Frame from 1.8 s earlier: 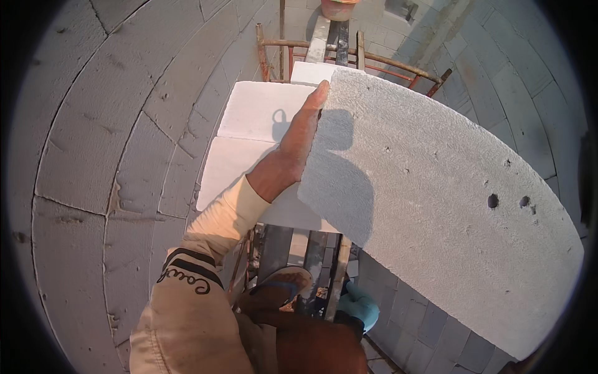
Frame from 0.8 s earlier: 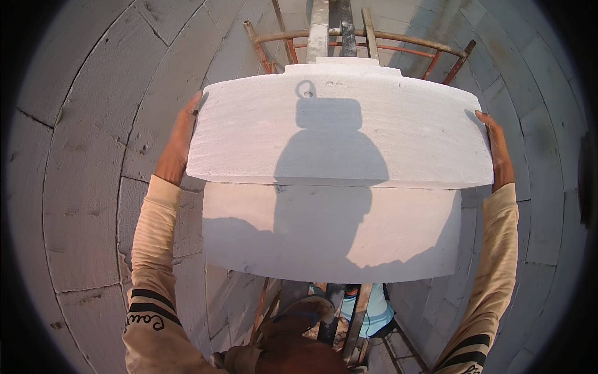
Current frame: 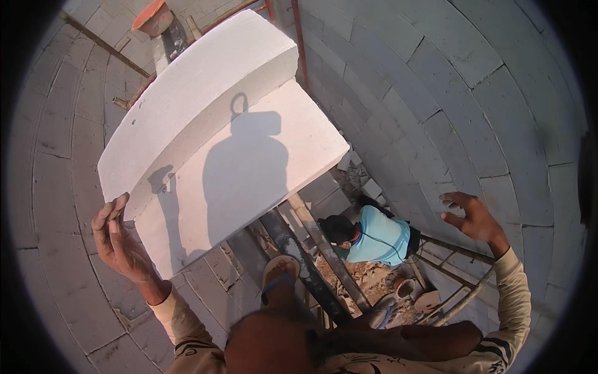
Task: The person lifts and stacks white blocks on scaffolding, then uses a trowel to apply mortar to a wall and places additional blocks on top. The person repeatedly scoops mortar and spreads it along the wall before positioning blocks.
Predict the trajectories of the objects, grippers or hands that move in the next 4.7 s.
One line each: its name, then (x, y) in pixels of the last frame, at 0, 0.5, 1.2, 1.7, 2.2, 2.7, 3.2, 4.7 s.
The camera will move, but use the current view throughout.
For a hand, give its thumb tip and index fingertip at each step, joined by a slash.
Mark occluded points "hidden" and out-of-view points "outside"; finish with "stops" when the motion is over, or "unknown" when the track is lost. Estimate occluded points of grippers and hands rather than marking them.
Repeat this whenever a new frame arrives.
white concrete block: hidden (346, 209) (346, 209) (392, 217) (440, 246) (496, 250) (226, 217) (221, 165)
left hand: (112, 225)/(111, 203) (359, 264)/(361, 252) (337, 208)/(332, 197) (330, 219)/(328, 208) (356, 210)/(353, 203) (396, 189)/(417, 187) (96, 262)/(101, 231) (134, 227)/(118, 206)
right hand: (443, 219)/(444, 199) (392, 282)/(396, 267) (417, 257)/(435, 233) (380, 233)/(394, 197) (490, 280)/(534, 209) unknown

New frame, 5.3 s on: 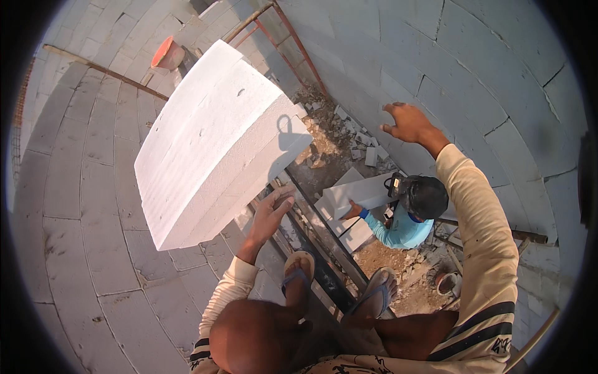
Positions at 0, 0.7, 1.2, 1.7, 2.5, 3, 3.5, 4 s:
white concrete block: (360, 194) (365, 181) (375, 176) (440, 189) (293, 230) (293, 227) (288, 219) (288, 219)
left hand: (290, 198)/(292, 187) (284, 210)/(289, 202) (329, 211)/(333, 201) (383, 181)/(400, 174) (223, 272)/(232, 266) (225, 269)/(235, 265) (207, 268)/(208, 267) (225, 253)/(228, 251)
right hand: (385, 129)/(388, 110) (361, 192)/(381, 152) (410, 184)/(417, 104) unknown

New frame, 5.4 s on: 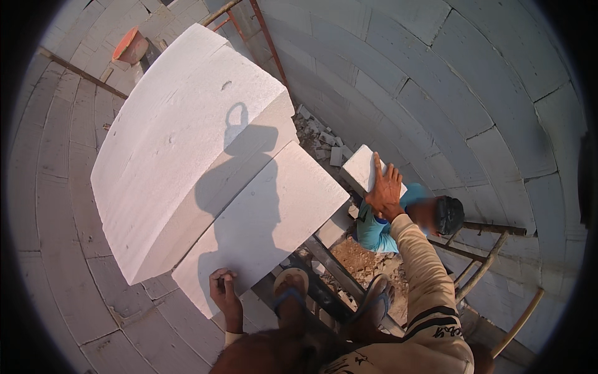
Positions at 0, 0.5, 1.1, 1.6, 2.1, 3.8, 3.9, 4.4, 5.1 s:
white concrete block: (372, 178) (464, 181) (424, 202) (263, 255) (252, 249) (251, 234) stops
left hand: (228, 274)/(228, 271) (379, 234)/(382, 221) (296, 230)/(319, 219) (185, 309)/(192, 300) (177, 305)/(185, 295) (297, 300)/(303, 290) (302, 286)/(307, 278) (296, 285)/(300, 278) (298, 280)/(302, 274)
right hand: (369, 195)/(377, 154) (530, 242)/(563, 100) unknown

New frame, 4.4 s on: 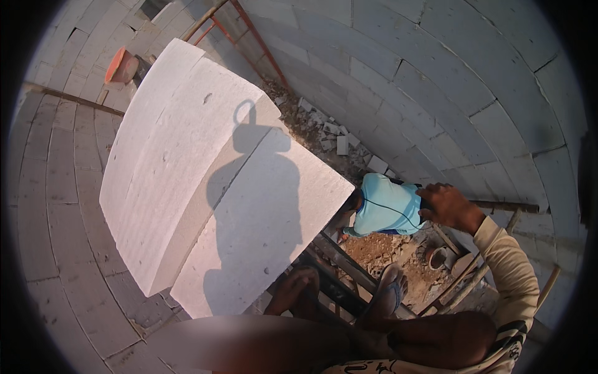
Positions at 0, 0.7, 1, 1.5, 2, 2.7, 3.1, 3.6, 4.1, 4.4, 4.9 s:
white concrete block: hidden hidden (353, 190) (374, 178) (425, 166) hidden (440, 327) (277, 279) (274, 268) (411, 330) (411, 330)
left hand: (307, 282)/(311, 275) (309, 277)/(314, 270) (306, 277)/(312, 271) (307, 275)/(313, 271) (342, 269)/(355, 256) (425, 284)/(435, 279) (197, 358)/(226, 347) (167, 322)/(186, 327) (173, 315)/(189, 320) (175, 322)/(177, 326) (252, 372)/(258, 361)
right hand: (425, 215)/(423, 193) (431, 189)/(429, 161) (419, 200)/(416, 160) (387, 201)/(402, 152) (481, 207)/(494, 98) unknown

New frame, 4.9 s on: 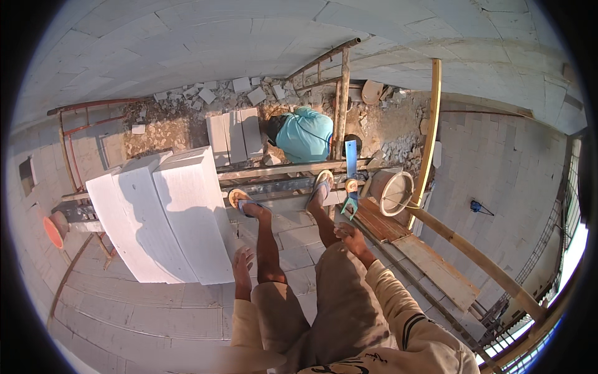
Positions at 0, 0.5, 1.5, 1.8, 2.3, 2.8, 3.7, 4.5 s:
mortar trowel: (367, 184) (367, 184) (368, 191) (385, 239) (392, 201) (386, 206) stops
orange tape measure: (351, 185) (351, 185) (332, 193) (326, 196) (318, 200) (319, 210) (359, 228) (349, 259)
hand saw with green handle: (351, 176) (351, 176) (351, 176) (351, 176) (351, 176) (351, 176) (378, 175) (366, 193)
left hand: (242, 252)/(246, 248) (294, 208)/(289, 204) (341, 197)/(342, 188) (328, 198)/(324, 190) (320, 201)/(318, 198) (324, 201)/(321, 201) (362, 223)/(359, 217) (342, 250)/(345, 231)
right hand: (336, 232)/(337, 228) (354, 212)/(358, 211) (364, 208)/(369, 205) (381, 249)/(378, 253) (391, 212)/(396, 207) (345, 223)/(349, 219) (376, 197)/(363, 202) (417, 207)/(410, 204)

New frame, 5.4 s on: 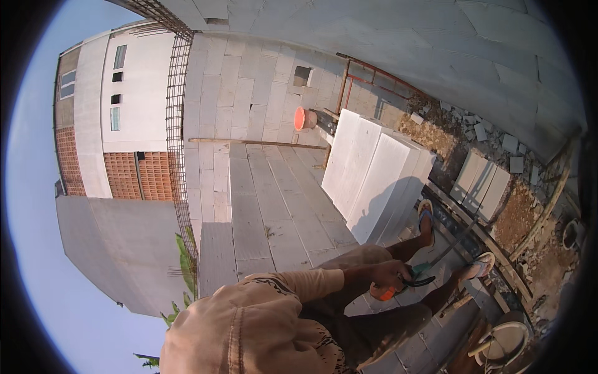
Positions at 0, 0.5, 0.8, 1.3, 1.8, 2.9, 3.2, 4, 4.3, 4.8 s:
orange tape measure: (384, 292) (384, 294) (387, 291) hidden hidden (362, 193) (364, 189) hidden hidden hidden
hand saw with green handle: (439, 257) (434, 256) (442, 235) (362, 173) (365, 164) (370, 165) (370, 165) hidden hidden hidden
left hand: (398, 290)/(411, 288) (399, 291)/(411, 289) (403, 285)/(413, 280) (358, 226)/(365, 216) (379, 211)/(382, 208) (356, 183)/(358, 191) (373, 166)/(368, 172) outside unknown
right hand: (498, 363)/(496, 359) (492, 364)/(490, 361) (483, 373)/(481, 370) (462, 360)/(460, 358) (450, 336)/(450, 335) (414, 297)/(419, 298) (391, 294)/(398, 295) outside stops

